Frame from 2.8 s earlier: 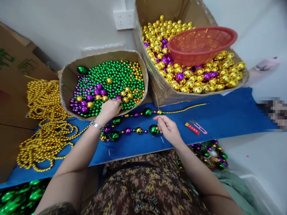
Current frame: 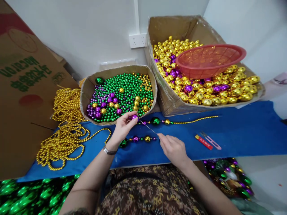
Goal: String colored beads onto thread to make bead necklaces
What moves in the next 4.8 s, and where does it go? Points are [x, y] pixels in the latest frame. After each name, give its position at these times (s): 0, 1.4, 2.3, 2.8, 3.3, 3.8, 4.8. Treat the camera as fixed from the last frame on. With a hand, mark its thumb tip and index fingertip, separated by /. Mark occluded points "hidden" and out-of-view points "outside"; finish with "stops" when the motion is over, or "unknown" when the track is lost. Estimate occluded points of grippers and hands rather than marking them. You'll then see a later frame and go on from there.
large purple bead: [135, 118] [155, 130] [153, 130] [156, 129] [154, 130] stops
large gold bead: hidden hidden hidden [136, 107] [136, 112] [135, 114] [137, 116]
left hand: [137, 118]/[137, 112] [132, 112]/[133, 111] [141, 119]/[141, 114] [138, 110]/[138, 105] [132, 107]/[137, 107] [130, 108]/[139, 110] [133, 110]/[140, 113]

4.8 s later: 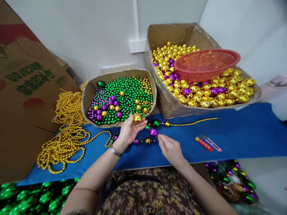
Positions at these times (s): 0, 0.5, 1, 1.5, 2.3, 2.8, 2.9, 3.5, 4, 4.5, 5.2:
long beading needle: [149, 128] [148, 128] [150, 130] [146, 123] [141, 124] [151, 127] [156, 128] [173, 136] [175, 129] [195, 124] [223, 118]
multicolored bead necklace strand: [128, 144] [128, 144] [128, 144] [128, 144] [128, 144] [128, 144] [128, 144] [128, 144] [128, 144] [125, 145] [111, 144]
large purple bead: [153, 133] [153, 132] [155, 135] [158, 135] [157, 134] [158, 132] [164, 132] [169, 139] [174, 146] [170, 146] [141, 140]
small green bead: [148, 127] [147, 128] [151, 131] [154, 130] [151, 130] [152, 128] [158, 129] hidden hidden [175, 142] [146, 142]
large gold bead: [137, 118] [139, 122] [146, 127] [150, 126] [146, 126] [146, 125] [152, 125] [172, 139] [173, 139] [180, 141] [151, 145]
small purple bead: hidden hidden hidden hidden [134, 119] [140, 121] [147, 123] hidden hidden [186, 139] [156, 144]
left hand: [133, 113]/[141, 115] [133, 116]/[140, 117] [142, 122]/[146, 121] [129, 120]/[130, 119] [133, 119]/[136, 116] [142, 123]/[141, 118] [148, 123]/[146, 119] [177, 137]/[176, 137] [183, 123]/[182, 123] [165, 154]/[165, 143] [133, 141]/[135, 132]
right hand: [159, 138]/[156, 136] [161, 138]/[157, 135] [158, 136]/[159, 133] [161, 137]/[161, 131] [161, 135]/[162, 131] [164, 134]/[165, 130] [167, 133]/[168, 130] [177, 138]/[176, 136] [176, 136]/[171, 133] [194, 131]/[189, 129] [199, 132]/[195, 130]

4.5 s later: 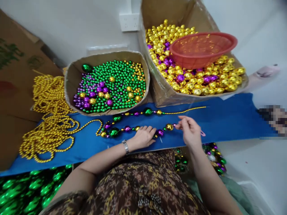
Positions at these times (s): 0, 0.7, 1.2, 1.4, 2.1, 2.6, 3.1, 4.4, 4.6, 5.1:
long beading needle: [185, 111] [210, 104] [212, 104] [228, 112] [168, 116] [143, 117] [138, 117] [143, 123] [143, 124] [142, 110]
multicolored bead necklace strand: [114, 133] [101, 133] [107, 139] stops
large purple bead: [160, 133] [133, 128] stops
small green bead: [165, 129] [138, 131] stops
large gold bead: [170, 127] [142, 132] stops
small purple bead: [174, 125] [148, 133] stops
extra-large green bead: [87, 68] [87, 68] [87, 68] [87, 68] [87, 68] [84, 66] [105, 75] [133, 112] [134, 115] [149, 120]
left hand: [155, 140]/[156, 130] [124, 129]/[126, 120] [153, 133]/[155, 130] [153, 133]/[154, 130] [109, 87]/[110, 85] [92, 63]/[86, 64] [103, 73]/[103, 71] [139, 117]/[134, 105] [140, 120]/[136, 108] [122, 98]/[124, 97]
right hand: [183, 118]/[179, 117] [188, 118]/[184, 117] [188, 119]/[185, 117] [204, 115]/[201, 114] [167, 122]/[165, 117] [152, 124]/[148, 120] [146, 125]/[140, 121] [150, 132]/[145, 129] [149, 131]/[145, 128] [154, 128]/[151, 127]

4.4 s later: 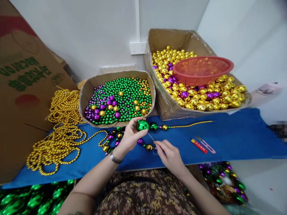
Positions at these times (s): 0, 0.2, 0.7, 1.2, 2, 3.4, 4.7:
long beading needle: [151, 137] [151, 138] [150, 123] [150, 125] [150, 126] [151, 126] [148, 129]
extra-large green bead: [143, 125] [143, 128] [157, 133] [156, 134] [156, 134] [157, 134] [153, 135]
left hand: [148, 131]/[143, 119] [149, 133]/[145, 122] [131, 111]/[132, 110] [135, 113]/[137, 114] [128, 106]/[129, 107] [136, 113]/[138, 112] [139, 117]/[142, 117]
right hand: [158, 146]/[153, 142] [157, 146]/[153, 142] [162, 142]/[159, 142] [162, 143]/[159, 142] [163, 143]/[159, 141] [163, 143]/[160, 141] [160, 143]/[157, 141]

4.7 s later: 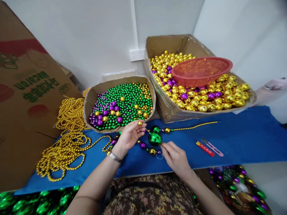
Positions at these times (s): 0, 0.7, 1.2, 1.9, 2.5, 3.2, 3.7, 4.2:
long beading needle: [150, 133] [160, 140] hidden hidden [174, 141] [227, 124] [191, 124] [153, 135]
multicolored bead necklace strand: [112, 149] [112, 149] [112, 149] [112, 149] [120, 161] [122, 162] [119, 158] [119, 158]
extra-large green bead: [154, 139] [163, 143] [165, 150] [164, 149] [168, 150] [163, 147] [159, 147] [159, 147]
small gold bead: [140, 123] [158, 139] hidden hidden hidden [167, 146] stops
left hand: [139, 121]/[143, 121] [158, 138]/[158, 136] [166, 145]/[168, 145] [171, 146]/[173, 148] [171, 144]/[172, 146] [168, 148]/[168, 144] [132, 118]/[132, 115] [133, 116]/[136, 115]
right hand: [163, 147]/[159, 145] [168, 145]/[164, 142] [173, 150]/[167, 140] [183, 143]/[181, 141] [179, 136]/[175, 136] [213, 128]/[207, 123] [186, 137]/[184, 130] [167, 150]/[162, 146]

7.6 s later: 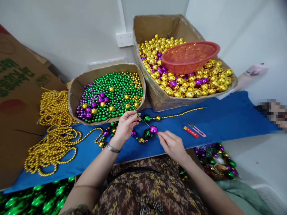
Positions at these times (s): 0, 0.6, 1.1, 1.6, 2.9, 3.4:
long beading needle: [146, 123] [165, 123] [170, 120] [169, 113] [174, 120] [179, 115]
multicolored bead necklace strand: [106, 142] [106, 142] [119, 143] [120, 135] [127, 132] [126, 130]
large purple bead: [153, 130] [160, 129] [162, 127] [163, 125] [166, 129] [168, 127]
left hand: [137, 115]/[136, 112] [165, 124]/[165, 125] [169, 122]/[168, 125] [171, 114]/[168, 118] [175, 120]/[172, 123] [171, 115]/[169, 119]
right hand: [159, 136]/[156, 134] [167, 127]/[164, 124] [205, 108]/[202, 109] unknown

